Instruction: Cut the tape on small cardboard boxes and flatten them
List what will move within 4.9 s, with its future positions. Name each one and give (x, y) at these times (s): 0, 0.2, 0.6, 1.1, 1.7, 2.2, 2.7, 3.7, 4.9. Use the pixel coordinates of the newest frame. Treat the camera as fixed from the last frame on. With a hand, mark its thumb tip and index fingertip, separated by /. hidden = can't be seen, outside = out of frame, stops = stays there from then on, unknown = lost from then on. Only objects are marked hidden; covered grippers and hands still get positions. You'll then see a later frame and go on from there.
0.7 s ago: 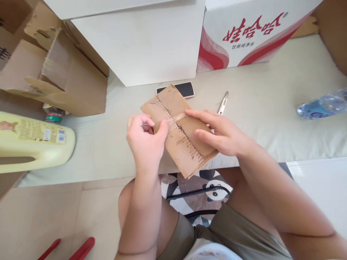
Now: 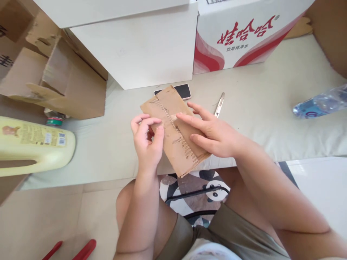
white utility knife: (220, 105) (220, 105) (220, 105) (214, 116) (228, 93) (229, 126) (225, 130) (212, 134) (209, 140)
left hand: (161, 125)/(160, 124) (159, 127)/(161, 125) (161, 126)/(162, 124) (163, 133)/(163, 123) (168, 146)/(171, 128) stops
right hand: (191, 137)/(175, 117) (191, 133)/(176, 117) (183, 134)/(174, 113) (212, 109)/(208, 100) (230, 115)/(220, 106) (247, 117)/(222, 123) (219, 121)/(205, 120) (201, 130)/(195, 127) (197, 136)/(192, 133)

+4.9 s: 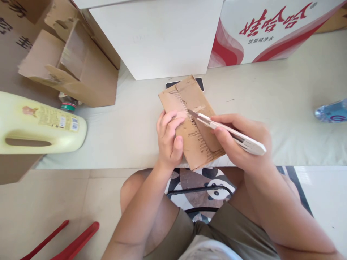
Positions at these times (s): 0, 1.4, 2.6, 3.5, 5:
small brown cardboard box with a narrow tape strip: (194, 122) (194, 124) (192, 124) (192, 125) (175, 113)
white utility knife: (228, 133) (232, 132) (245, 143) (244, 133) (224, 122)
left hand: (180, 137)/(186, 121) (180, 138)/(185, 122) (182, 133)/(193, 119) (176, 135)/(181, 114) (152, 124)/(154, 118)
right hand: (214, 129)/(208, 125) (215, 131)/(211, 131) (215, 138)/(213, 138) (224, 127)/(218, 127) (211, 135)/(217, 122)

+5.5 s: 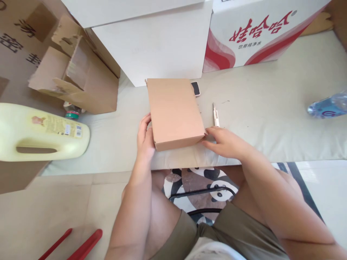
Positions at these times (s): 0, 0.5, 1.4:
small brown cardboard box with a narrow tape strip: (175, 113) (175, 113) (194, 112)
left hand: (150, 125)/(153, 116) (140, 125)/(150, 118) (167, 133)/(167, 124)
right hand: (203, 140)/(203, 139) (198, 139)/(196, 119) (216, 120)/(215, 120)

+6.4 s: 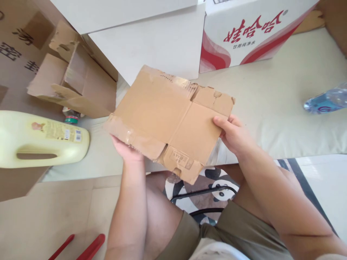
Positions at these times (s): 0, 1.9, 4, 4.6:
small brown cardboard box with a wide tape patch: (79, 85) (79, 85) (180, 131) (184, 123)
left hand: (112, 122)/(128, 116) (121, 124)/(132, 124) (101, 144)/(146, 119) (137, 128)/(148, 122)
right hand: (211, 117)/(212, 122) (297, 50)/(301, 48) (216, 138)/(214, 115) (213, 130)/(212, 123)

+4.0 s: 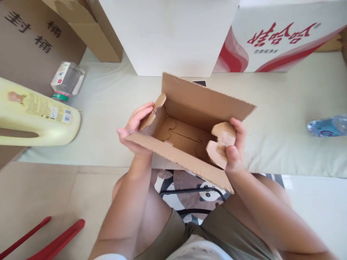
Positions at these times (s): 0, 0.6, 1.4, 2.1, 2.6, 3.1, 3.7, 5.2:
small brown cardboard box with a wide tape patch: (187, 131) (196, 126) (190, 133) (194, 134) (162, 91) (194, 99) (176, 130) (177, 130)
left hand: (98, 135)/(154, 112) (142, 121)/(154, 116) (152, 121)/(151, 109) (145, 120)/(152, 113) (136, 111)/(140, 108) (167, 119)/(176, 136) (136, 116)/(133, 102) (139, 113)/(137, 109)
right hand: (225, 145)/(226, 120) (224, 137)/(222, 128) (246, 130)/(230, 122) (236, 131)/(229, 114) (197, 142)/(191, 120) (220, 141)/(223, 107) (211, 137)/(198, 118) (209, 136)/(197, 119)

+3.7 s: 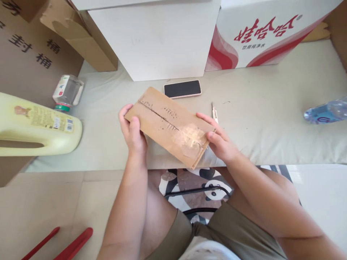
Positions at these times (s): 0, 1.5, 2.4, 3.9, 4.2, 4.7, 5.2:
white utility knife: (215, 114) (215, 114) (210, 117) (267, 115) (250, 144) (238, 144) (235, 146)
left hand: (132, 118)/(129, 106) (136, 115)/(134, 112) (134, 116)/(134, 112) (138, 115)/(138, 113) stops
right hand: (205, 132)/(192, 116) (203, 131)/(192, 117) (213, 125)/(214, 112) (260, 105)/(238, 107) (219, 141)/(205, 139) (210, 140)/(199, 140) (210, 140)/(198, 141)

